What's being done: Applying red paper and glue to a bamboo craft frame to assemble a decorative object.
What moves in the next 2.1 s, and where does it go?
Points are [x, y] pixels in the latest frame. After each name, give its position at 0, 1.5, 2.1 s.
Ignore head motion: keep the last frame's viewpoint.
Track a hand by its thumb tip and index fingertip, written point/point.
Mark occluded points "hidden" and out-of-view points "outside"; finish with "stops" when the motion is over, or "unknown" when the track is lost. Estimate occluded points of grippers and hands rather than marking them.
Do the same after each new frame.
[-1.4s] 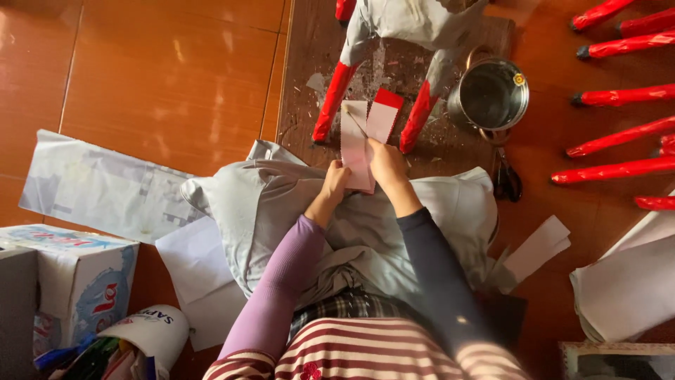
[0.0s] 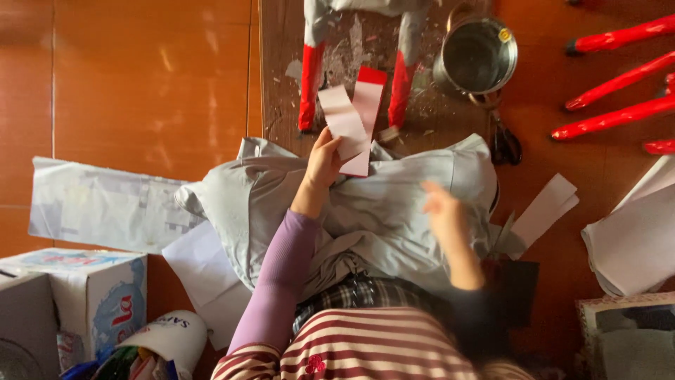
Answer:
red paper strip with white back: [344, 121] [435, 27] [383, 88]
left hand: [342, 138]/[345, 121] [395, 93]/[378, 61] [398, 93]/[379, 71]
right hand: [432, 204]/[423, 184] [402, 59]/[398, 57] [396, 84]/[406, 69]

